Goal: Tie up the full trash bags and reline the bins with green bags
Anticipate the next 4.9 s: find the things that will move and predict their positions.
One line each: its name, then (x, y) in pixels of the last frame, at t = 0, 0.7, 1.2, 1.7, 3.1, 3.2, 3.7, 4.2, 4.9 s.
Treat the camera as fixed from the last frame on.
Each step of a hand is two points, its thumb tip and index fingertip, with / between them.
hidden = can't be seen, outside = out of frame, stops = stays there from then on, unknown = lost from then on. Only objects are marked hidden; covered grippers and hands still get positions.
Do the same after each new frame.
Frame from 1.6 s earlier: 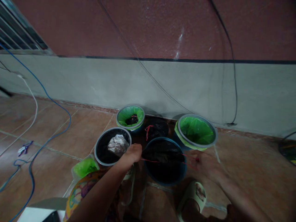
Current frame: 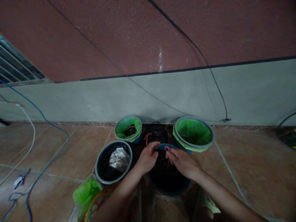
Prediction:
black trash bag with red drawstring: (166, 169) (169, 170) (170, 177) (169, 177) (171, 174) (172, 175) (171, 175) (171, 176) (170, 177)
left hand: (160, 155)/(164, 147) (161, 151)/(162, 157) (172, 169)/(177, 173) (171, 160)/(174, 168) (169, 159)/(171, 159) (169, 159)/(171, 159) (162, 162)/(161, 167) (173, 167)/(172, 165) (170, 161)/(170, 164)
right hand: (165, 152)/(167, 161) (191, 170)/(192, 168) (171, 162)/(174, 171) (173, 159)/(172, 149) (170, 158)/(170, 161) (171, 156)/(171, 159) (183, 157)/(187, 164) (172, 161)/(179, 169) (171, 161)/(172, 167)

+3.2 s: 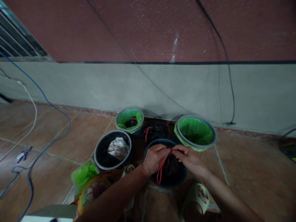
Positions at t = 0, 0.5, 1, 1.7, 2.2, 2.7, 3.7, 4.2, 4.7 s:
black trash bag with red drawstring: (170, 168) (169, 168) (169, 169) (168, 170) (168, 170) (169, 171) (166, 170) (169, 169) (166, 144)
left hand: (169, 154)/(171, 153) (161, 155)/(159, 160) (173, 161)/(171, 159) (170, 155)/(170, 158) (167, 159)/(169, 159) (166, 155)/(169, 154) (162, 170)/(162, 153) (167, 160)/(171, 163) (156, 135)/(151, 122)
right hand: (172, 151)/(171, 154) (183, 154)/(186, 160) (172, 156)/(178, 164) (171, 156)/(171, 161) (173, 157)/(171, 161) (168, 155)/(168, 160) (170, 161)/(171, 166) unknown

